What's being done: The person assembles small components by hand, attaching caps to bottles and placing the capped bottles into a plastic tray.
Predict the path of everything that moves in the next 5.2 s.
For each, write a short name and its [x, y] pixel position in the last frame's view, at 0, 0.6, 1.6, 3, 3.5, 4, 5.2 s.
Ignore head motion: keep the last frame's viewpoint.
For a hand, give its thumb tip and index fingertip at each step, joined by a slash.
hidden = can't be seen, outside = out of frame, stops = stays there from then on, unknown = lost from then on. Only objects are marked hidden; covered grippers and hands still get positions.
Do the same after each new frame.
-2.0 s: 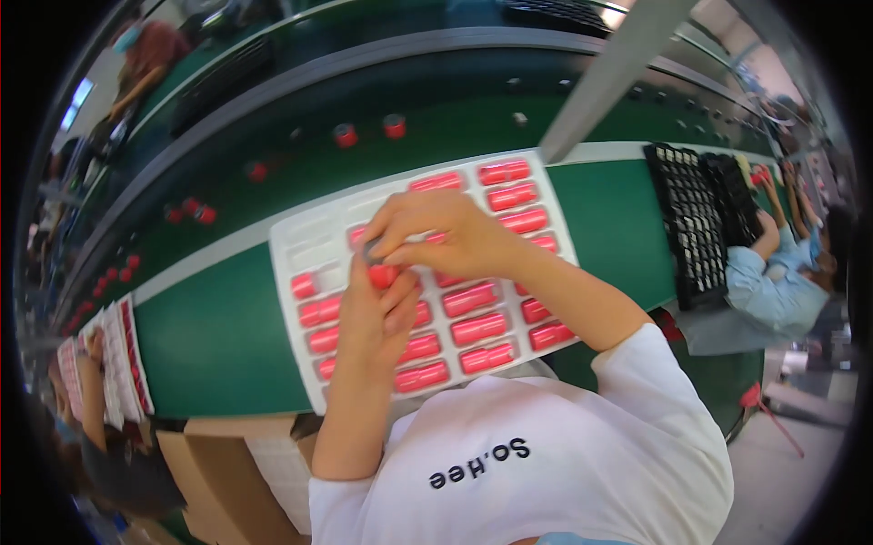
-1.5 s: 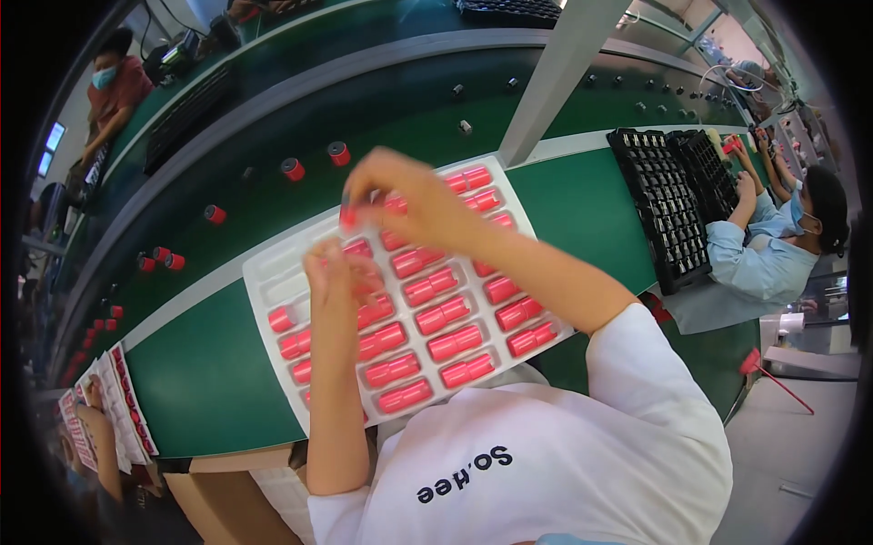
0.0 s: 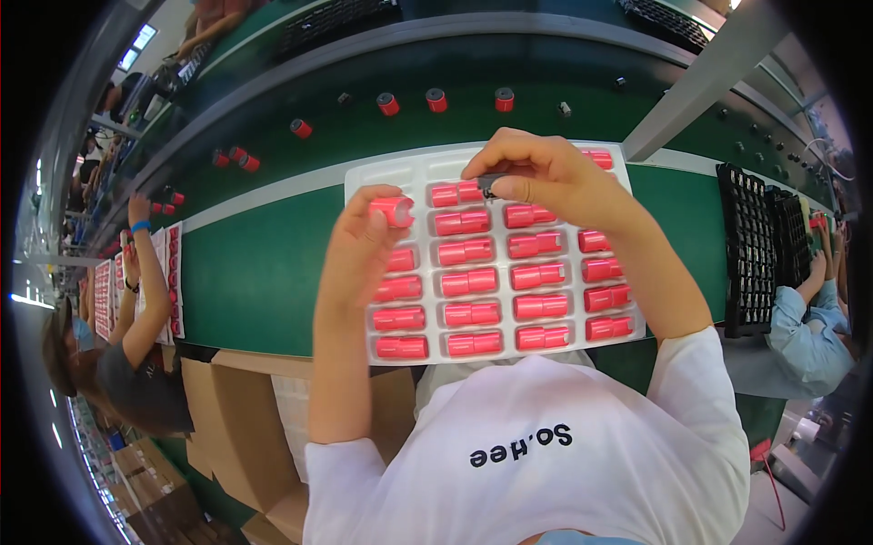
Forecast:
pink bottle: [391, 211] [454, 228] [467, 244] [536, 119] [599, 121] [572, 125] [479, 122]
grey cap: [490, 184] [471, 204] [485, 226] hidden [607, 127] stops
left hand: [393, 214]/[400, 193] [425, 191]/[472, 215] [453, 212]/[484, 227] [452, 255]/[453, 251] [440, 285]/[443, 282] [518, 127]/[530, 111] [500, 162]/[509, 141]
right hand: [494, 190]/[474, 175] [478, 216]/[473, 182] [488, 242]/[473, 215] [531, 123]/[524, 94] [630, 85]/[626, 75] [720, 80]/[714, 79] [780, 102]/[776, 88]

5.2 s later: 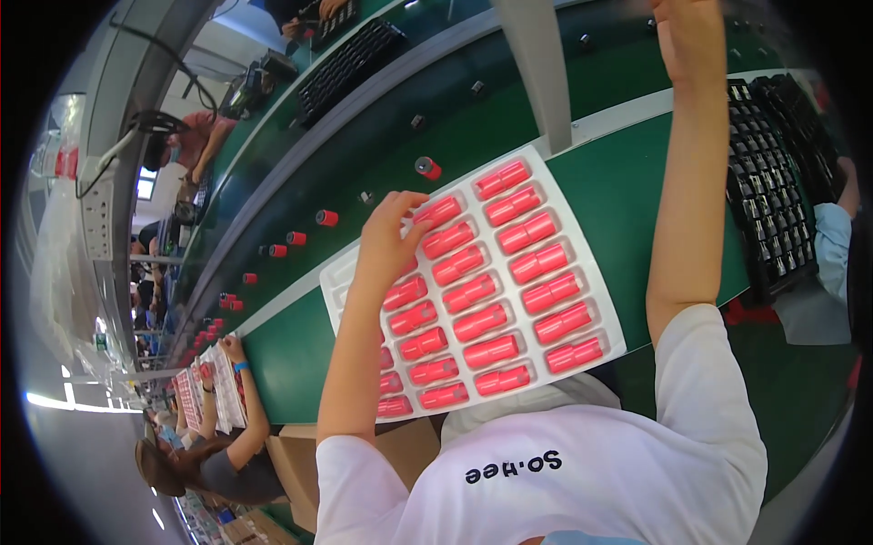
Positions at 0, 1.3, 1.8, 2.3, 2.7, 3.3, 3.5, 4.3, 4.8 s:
pink bottle: [423, 218] [369, 223] [367, 239] [363, 241] [403, 157] [470, 137] stops
grey cap: hidden [371, 206] [368, 226] [357, 225] [400, 146] [462, 129] stops
pink bottle: hidden hidden hidden hidden hidden [422, 218] [409, 223] [421, 221] [379, 231]
grey cap: hidden hidden hidden hidden hidden hidden hidden [441, 99] [371, 184]
left hand: [426, 222]/[424, 199] [398, 214]/[361, 205] [398, 229]/[364, 220] [393, 234]/[358, 225] [405, 214]/[376, 198] [427, 226]/[417, 209] [417, 227]/[411, 207] [394, 242]/[399, 200] [374, 241]/[384, 207]
right hand: outside [393, 206]/[363, 190] [390, 224]/[360, 214] [377, 238]/[348, 223] [414, 155]/[397, 140] [514, 14]/[539, 35] [574, 19]/[583, 22] [447, 112]/[441, 73] [380, 192]/[387, 168]

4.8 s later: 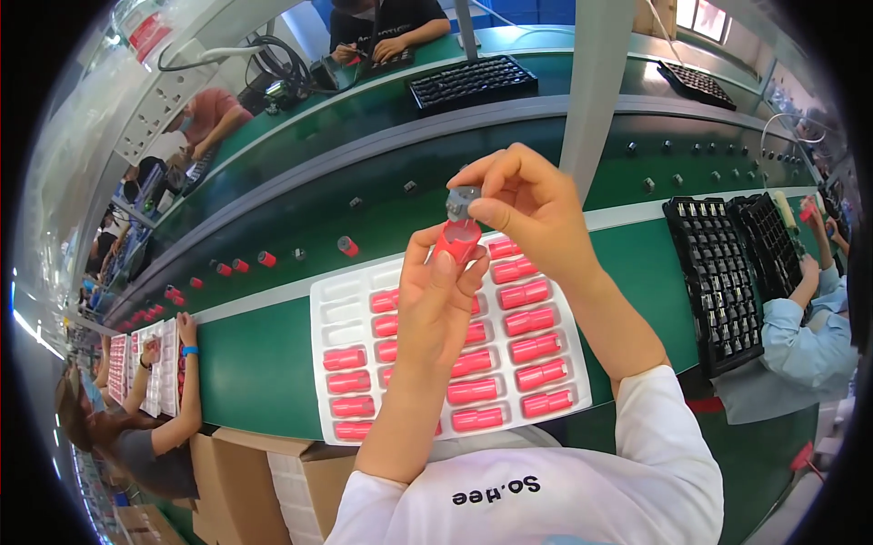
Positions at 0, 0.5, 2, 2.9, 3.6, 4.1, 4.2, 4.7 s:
pink bottle: [457, 243] [446, 264] [592, 250] hidden hidden [522, 192] stops
grey cap: [461, 203] [447, 234] [603, 240] hidden hidden [522, 183] stops
pink bottle: [498, 249] [498, 249] [498, 249] [498, 249] [487, 240] [418, 261] [412, 266] [404, 281]
grey cap: hidden hidden hidden hidden [554, 188] [420, 238] [413, 247] [397, 267]
left hand: [439, 251]/[445, 229] [428, 267]/[426, 245] [494, 333]/[501, 317] [493, 298]/[491, 291] [486, 235]/[488, 231] [382, 236]/[424, 248] [377, 240]/[421, 251] [369, 269]/[407, 264]
right hand: [468, 212]/[477, 196] [450, 242]/[449, 232] [595, 236]/[601, 225] [599, 188]/[610, 176] [564, 193]/[560, 173] [437, 249]/[420, 231] [434, 258]/[414, 242] [415, 268]/[399, 258]

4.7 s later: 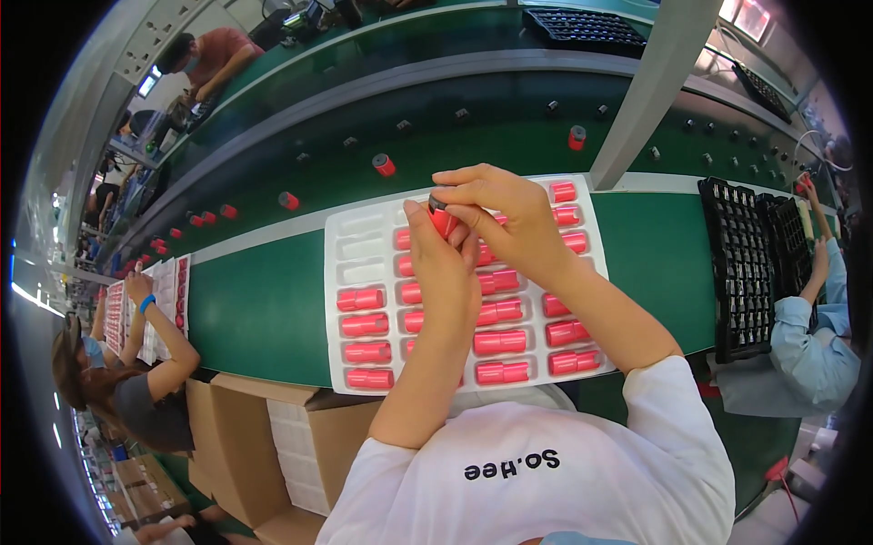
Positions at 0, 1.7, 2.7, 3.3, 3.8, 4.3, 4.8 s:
pink bottle: [442, 221] [450, 221] [419, 242] [443, 193] [468, 147] stops
grey cap: [438, 203] [457, 211] [418, 228] [432, 182] [445, 142] stops
pink bottle: [404, 238] [404, 238] [404, 238] [430, 235] [434, 231] [462, 206] [439, 210]
grey cap: hidden hidden hidden hidden hidden [454, 170] [436, 186]
left hand: [400, 204]/[443, 203] [435, 198]/[466, 193] [417, 214]/[444, 220] [436, 239]/[431, 223] [435, 238]/[431, 220] [466, 205]/[454, 182] [453, 206]/[414, 185]
right hand: [456, 207]/[440, 194] [487, 206]/[480, 206] [441, 237]/[441, 223] [458, 135]/[455, 129] [501, 108]/[502, 102] [461, 181]/[464, 164] [454, 196]/[446, 186]

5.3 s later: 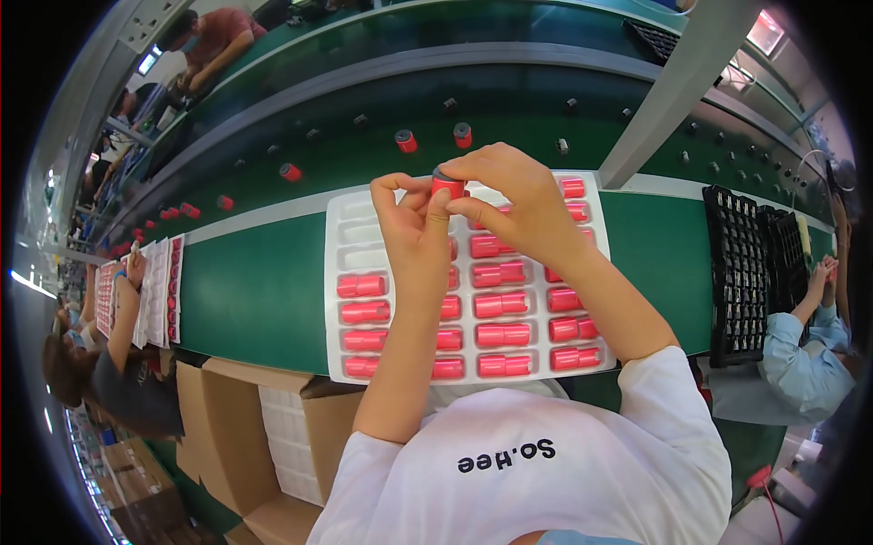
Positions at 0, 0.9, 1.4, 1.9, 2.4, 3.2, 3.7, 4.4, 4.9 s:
pink bottle: [446, 189] [496, 127] stops
grey cap: [446, 173] [496, 118] stops
pink bottle: hidden [447, 245] [480, 192] [474, 211] [457, 204] [537, 142] [427, 151] stops
grey cap: hidden hidden [541, 144] [488, 192] [462, 183] [539, 133] [520, 137] stops
pink bottle: hidden hidden hidden hidden hidden [415, 223] [431, 217] [453, 229] [449, 250]
grey cap: hidden hidden hidden hidden hidden hidden [532, 120] [456, 194] [447, 227]
left hand: [450, 186]/[419, 176] [442, 252]/[438, 238] [475, 191]/[469, 173] [450, 203]/[453, 182] [436, 196]/[447, 188] [425, 262]/[425, 249] [426, 209]/[427, 207] [421, 192]/[458, 212] [430, 210]/[460, 235]
right hand: [458, 201]/[454, 172] [529, 139]/[532, 131] [498, 160]/[516, 152] [484, 182]/[472, 176] [469, 188]/[457, 177] [537, 142]/[537, 129] [527, 125]/[527, 118] [471, 199]/[460, 181] [465, 228]/[454, 226]

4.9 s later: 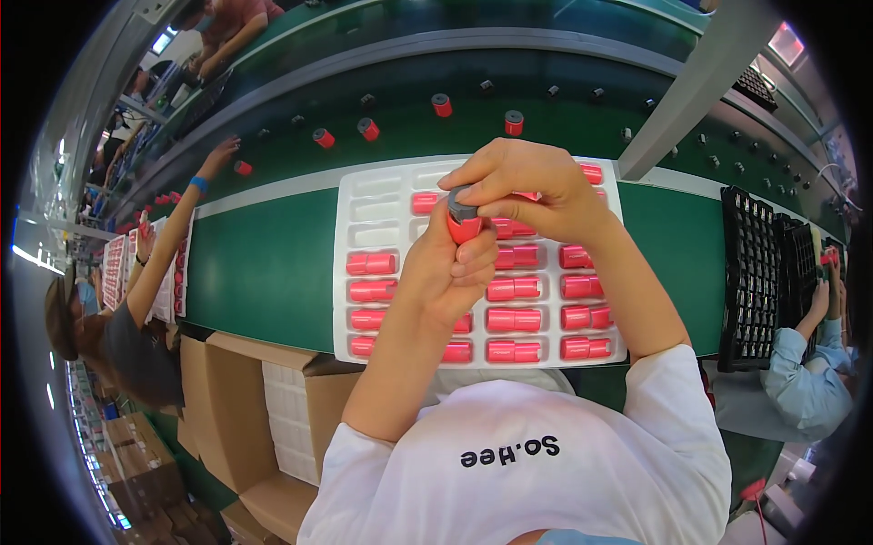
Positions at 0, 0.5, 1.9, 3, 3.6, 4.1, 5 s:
pink bottle: [464, 226] [483, 144] hidden [507, 108] stops
grey cap: [462, 204] [487, 127] hidden [508, 98] stops
pink bottle: hidden hidden [483, 168] [472, 176] [573, 107] [552, 108] [552, 108]
grey cap: hidden hidden [494, 127] [466, 161] [514, 125] [554, 98] [554, 98]
pink bottle: [462, 257] [462, 257] [462, 257] [462, 257] [462, 257] [459, 255] [482, 190]
left hand: [446, 187]/[475, 214] [444, 170]/[448, 177] [458, 175]/[448, 168] [483, 185]/[447, 196] [466, 238]/[461, 222] [460, 259]/[459, 241] [482, 195]/[457, 169]
right hand: [481, 206]/[470, 203] [501, 145]/[503, 130] [504, 142]/[520, 126] [470, 189]/[468, 168] [559, 102]/[561, 94] [581, 119]/[583, 115] [484, 177]/[477, 160]

